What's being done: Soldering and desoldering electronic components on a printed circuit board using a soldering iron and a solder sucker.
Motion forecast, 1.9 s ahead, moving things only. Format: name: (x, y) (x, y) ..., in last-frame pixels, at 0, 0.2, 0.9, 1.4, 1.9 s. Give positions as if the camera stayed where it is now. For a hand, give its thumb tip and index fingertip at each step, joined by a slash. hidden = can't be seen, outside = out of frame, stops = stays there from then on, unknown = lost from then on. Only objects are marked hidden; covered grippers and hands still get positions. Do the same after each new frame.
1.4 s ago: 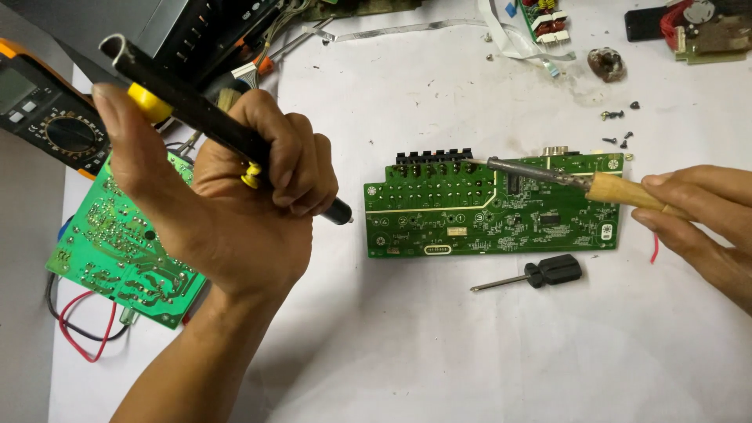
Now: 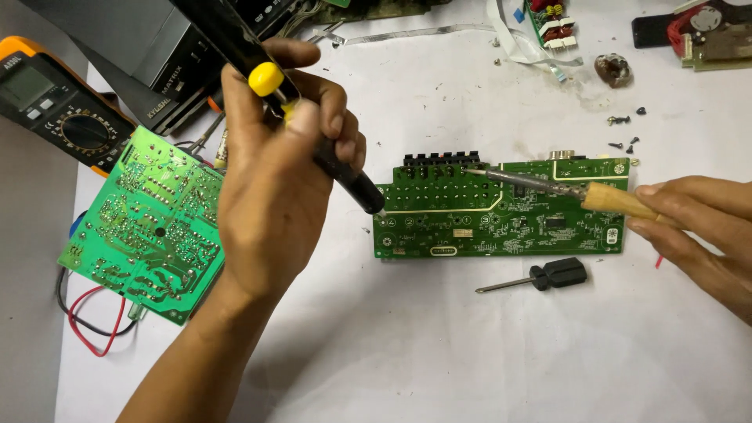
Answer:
black solder sucker with yellow buttons: (286, 100) (293, 96) (290, 206) (321, 220) (352, 230)
soldering iron with wooden handle: (587, 195) (579, 200) (571, 198) stops
left hand: (306, 111)/(309, 66) (356, 124)/(324, 72) (329, 221)/(317, 180) (361, 231)/(348, 175) (382, 239)/(372, 184)
right hand: (641, 225)/(644, 195) (633, 230)/(642, 195) (615, 227)/(628, 197) (614, 226)/(626, 194) (613, 233)/(620, 195)

